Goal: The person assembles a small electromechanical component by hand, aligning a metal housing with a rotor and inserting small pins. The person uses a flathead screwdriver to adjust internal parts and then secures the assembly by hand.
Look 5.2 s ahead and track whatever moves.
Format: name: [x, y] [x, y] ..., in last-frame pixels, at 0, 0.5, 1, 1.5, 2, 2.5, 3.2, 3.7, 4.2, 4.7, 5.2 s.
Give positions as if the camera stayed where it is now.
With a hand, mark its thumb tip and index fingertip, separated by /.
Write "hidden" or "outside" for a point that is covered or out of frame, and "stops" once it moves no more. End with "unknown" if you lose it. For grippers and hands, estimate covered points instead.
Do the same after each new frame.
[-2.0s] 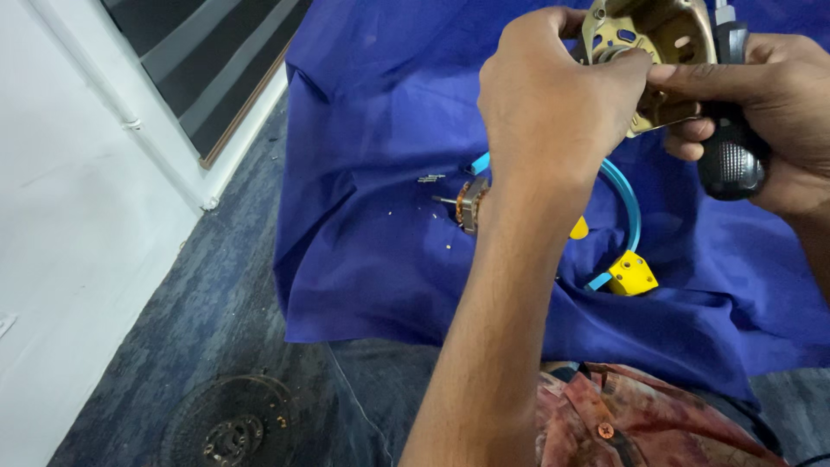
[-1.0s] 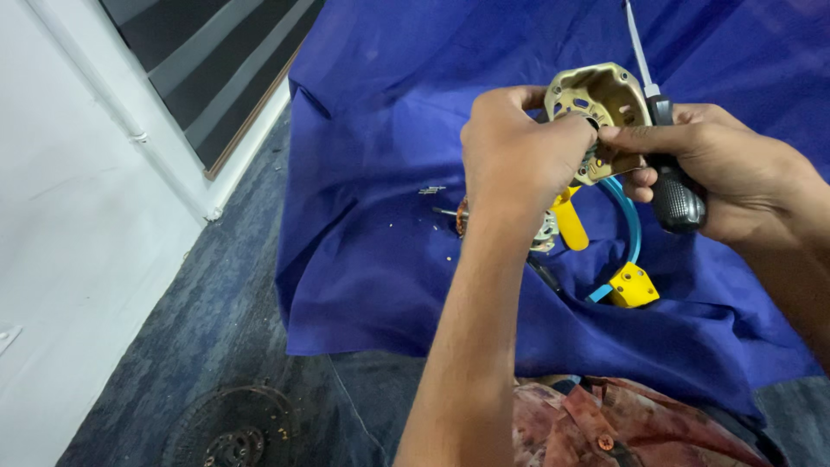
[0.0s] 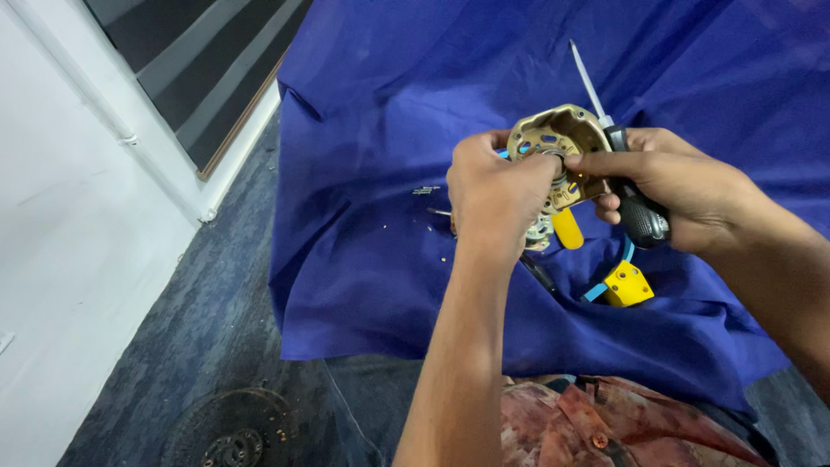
perforated metal motor housing: [559, 156] [572, 162] [579, 145] [578, 145] [579, 143] [577, 143] [599, 126] [598, 131] [611, 136] [613, 141] [596, 153]
black-handled flathead screwdriver: [615, 135] [623, 139] [639, 121] [639, 120] [641, 114] [639, 115] [656, 101] [653, 108] [649, 117] [647, 120] [630, 131]
left hand: [545, 158]/[521, 142] [568, 182]/[555, 145] [586, 143]/[542, 131] [567, 149]/[538, 133] [565, 153]/[536, 125] [559, 150]/[510, 114] [574, 124]/[570, 105] [590, 135]/[554, 101] [572, 200]/[617, 108] [587, 168]/[612, 136] [578, 185]/[592, 179]
right hand: [573, 161]/[571, 169] [584, 164]/[580, 168] [594, 147]/[596, 151] [587, 151]/[595, 152] [587, 147]/[593, 147] [586, 149]/[597, 143] [606, 128]/[602, 130] [609, 130]/[600, 135] [620, 135]/[609, 145] [623, 136]/[620, 147] [609, 151]/[610, 158]

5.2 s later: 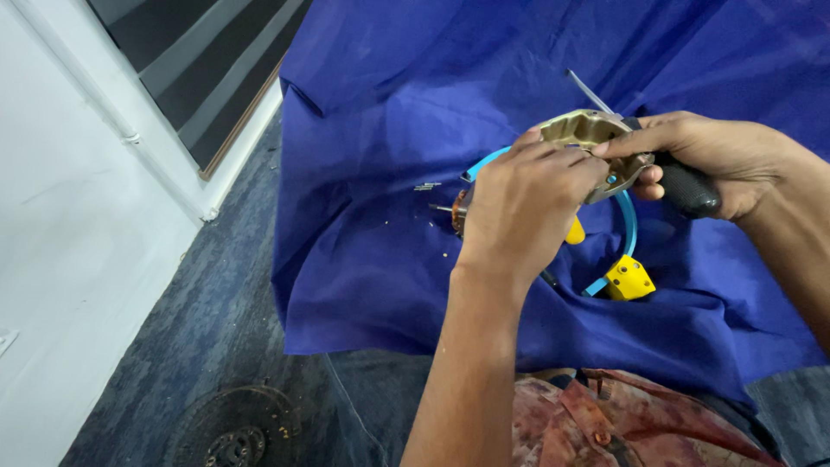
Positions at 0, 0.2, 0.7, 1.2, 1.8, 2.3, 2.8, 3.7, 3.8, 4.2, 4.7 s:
perforated metal motor housing: [597, 148] [595, 149] [604, 160] [526, 132] [556, 138] [558, 143] [560, 150] [557, 151] [549, 150] [542, 160] [541, 168]
black-handled flathead screwdriver: [630, 126] [628, 128] [633, 143] [630, 126] [648, 118] [646, 119] [639, 127] [635, 142] [640, 147] [659, 166] [660, 178]
left hand: [578, 180]/[592, 174] [577, 173]/[595, 158] [580, 189]/[592, 165] [535, 128]/[515, 128] [559, 122]/[539, 123] [561, 124]/[557, 124] [566, 132]/[555, 135] [555, 134]/[553, 129] [546, 137]/[543, 134] [537, 144]/[534, 142] [539, 152]/[537, 148]
right hand: [609, 146]/[611, 154] [607, 145]/[610, 152] [603, 134]/[608, 157] [631, 127]/[604, 132] [606, 116]/[582, 101] [603, 123]/[582, 110] [610, 121]/[585, 129] [632, 121]/[607, 139] [633, 131]/[596, 137] [621, 137]/[592, 140] [607, 149]/[594, 171]

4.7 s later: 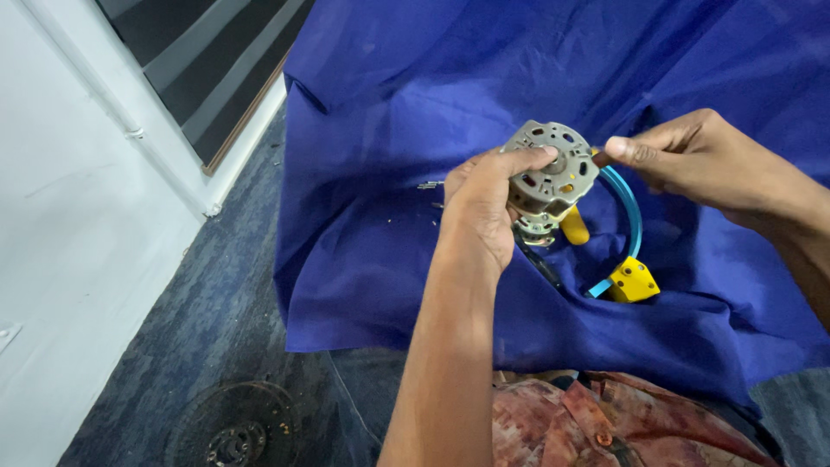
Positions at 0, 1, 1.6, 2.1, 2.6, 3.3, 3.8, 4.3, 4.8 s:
perforated metal motor housing: [549, 167] [569, 173] [578, 167] [565, 172] [563, 173] [568, 164] [572, 170] [567, 180] [568, 173]
black-handled flathead screwdriver: [668, 179] [676, 177] [688, 168] [683, 173] [681, 175] [677, 189] [683, 182] [679, 175] [676, 169]
left hand: [547, 152]/[545, 148] [570, 155]/[559, 156] [579, 150]/[570, 153] [568, 155]/[557, 156] [566, 156]/[557, 154] [564, 147]/[561, 140] [569, 149]/[575, 146] [564, 161]/[568, 155] [568, 152]/[566, 140]
right hand: [615, 149]/[601, 171] [622, 158]/[610, 159] [633, 152]/[621, 152] [619, 163]/[615, 164] [616, 168]/[611, 166] [615, 137]/[641, 192] [628, 142]/[671, 190] [622, 161]/[623, 174] [620, 158]/[615, 168]

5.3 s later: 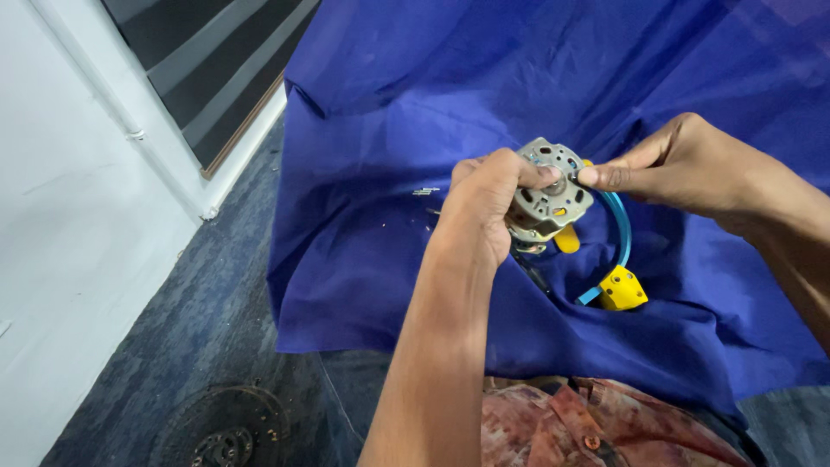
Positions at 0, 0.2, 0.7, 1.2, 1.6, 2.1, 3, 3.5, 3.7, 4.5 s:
perforated metal motor housing: [549, 185] [549, 198] [548, 181] [587, 186] [571, 143] [567, 129] [557, 140] [555, 153] [557, 158] [550, 153]
black-handled flathead screwdriver: [655, 188] [683, 191] [656, 188] [659, 201] [662, 205] [654, 195] [645, 200] [638, 207] [642, 210] [627, 226]
left hand: [547, 172]/[549, 165] [551, 184]/[556, 173] [550, 166]/[551, 162] [602, 165]/[577, 158] [572, 126]/[560, 115] [587, 120]/[562, 111] [569, 114]/[567, 114] [559, 132]/[556, 130] [557, 132]/[556, 129] [564, 144]/[541, 125]
right hand: [594, 179]/[594, 184] [581, 196]/[591, 197] [595, 163]/[593, 185] [609, 134]/[604, 174] [627, 124]/[640, 168] [629, 117]/[633, 158] [614, 115]/[622, 163] [609, 117]/[625, 167] [611, 124]/[629, 174] [601, 139]/[607, 190]

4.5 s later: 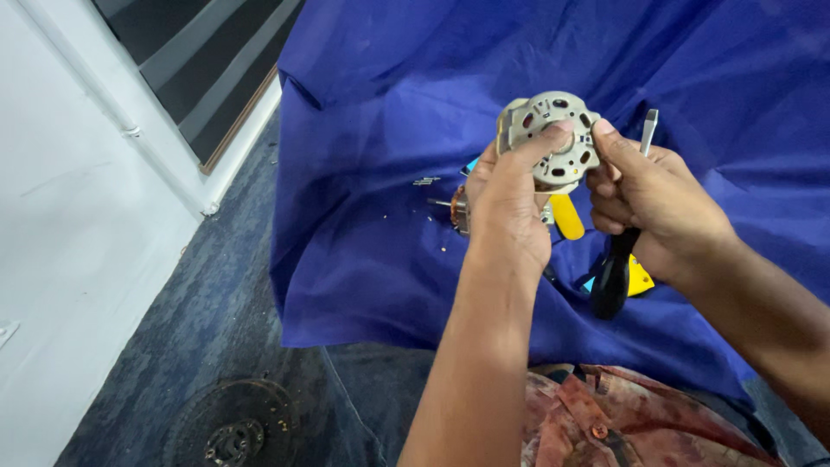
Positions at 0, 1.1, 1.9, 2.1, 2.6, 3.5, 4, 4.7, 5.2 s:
perforated metal motor housing: [550, 140] [547, 136] [530, 166] [531, 169] [531, 168] [510, 191] [510, 169] [538, 145] [539, 147]
black-handled flathead screwdriver: [630, 214] [667, 187] [636, 206] [635, 208] [628, 204] [606, 222] [610, 185] [653, 162] [649, 164]
left hand: [565, 131]/[541, 112] [560, 116]/[545, 111] [538, 142]/[532, 135] [540, 147]/[537, 140] [533, 147]/[533, 143] [516, 166]/[507, 158] [519, 147]/[511, 144] [553, 118]/[546, 118] [553, 118]/[547, 119]
right hand: [603, 125]/[610, 177] [599, 138]/[591, 157] [578, 147]/[592, 174] [577, 149]/[591, 173] [573, 146]/[581, 175] [544, 165]/[583, 181] [583, 142]/[579, 162] [600, 139]/[595, 139] [599, 143]/[595, 144]

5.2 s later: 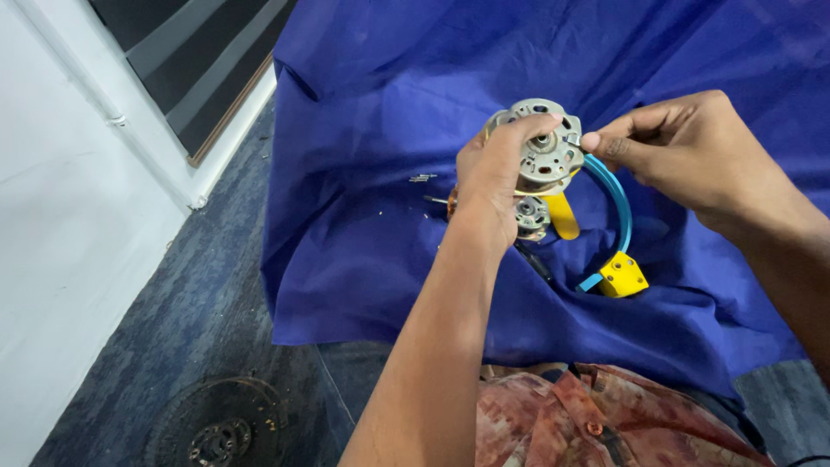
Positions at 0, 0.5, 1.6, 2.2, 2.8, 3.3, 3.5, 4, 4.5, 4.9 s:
perforated metal motor housing: [537, 145] [540, 152] [529, 159] [524, 158] [519, 160] [518, 156] [516, 153] [554, 131] [580, 122] [570, 130]
black-handled flathead screwdriver: [646, 163] [649, 163] [623, 179] hidden hidden hidden hidden [634, 212] [648, 191] [641, 193]
left hand: [552, 116]/[545, 117] [552, 124]/[549, 123] [547, 138]/[541, 135] [539, 137]/[539, 134] [525, 137]/[520, 130] [533, 133]/[527, 129] [528, 130]/[524, 126] [570, 157]/[545, 132] [561, 157]/[535, 48] [548, 106]/[560, 119]
right hand: [597, 142]/[592, 143] [596, 146]/[596, 146] [572, 159]/[576, 169] [563, 159]/[573, 171] [560, 146]/[566, 163] [555, 149]/[565, 161] [556, 146]/[568, 165] [620, 81]/[588, 155] [623, 103]/[657, 136] [604, 112]/[614, 144]

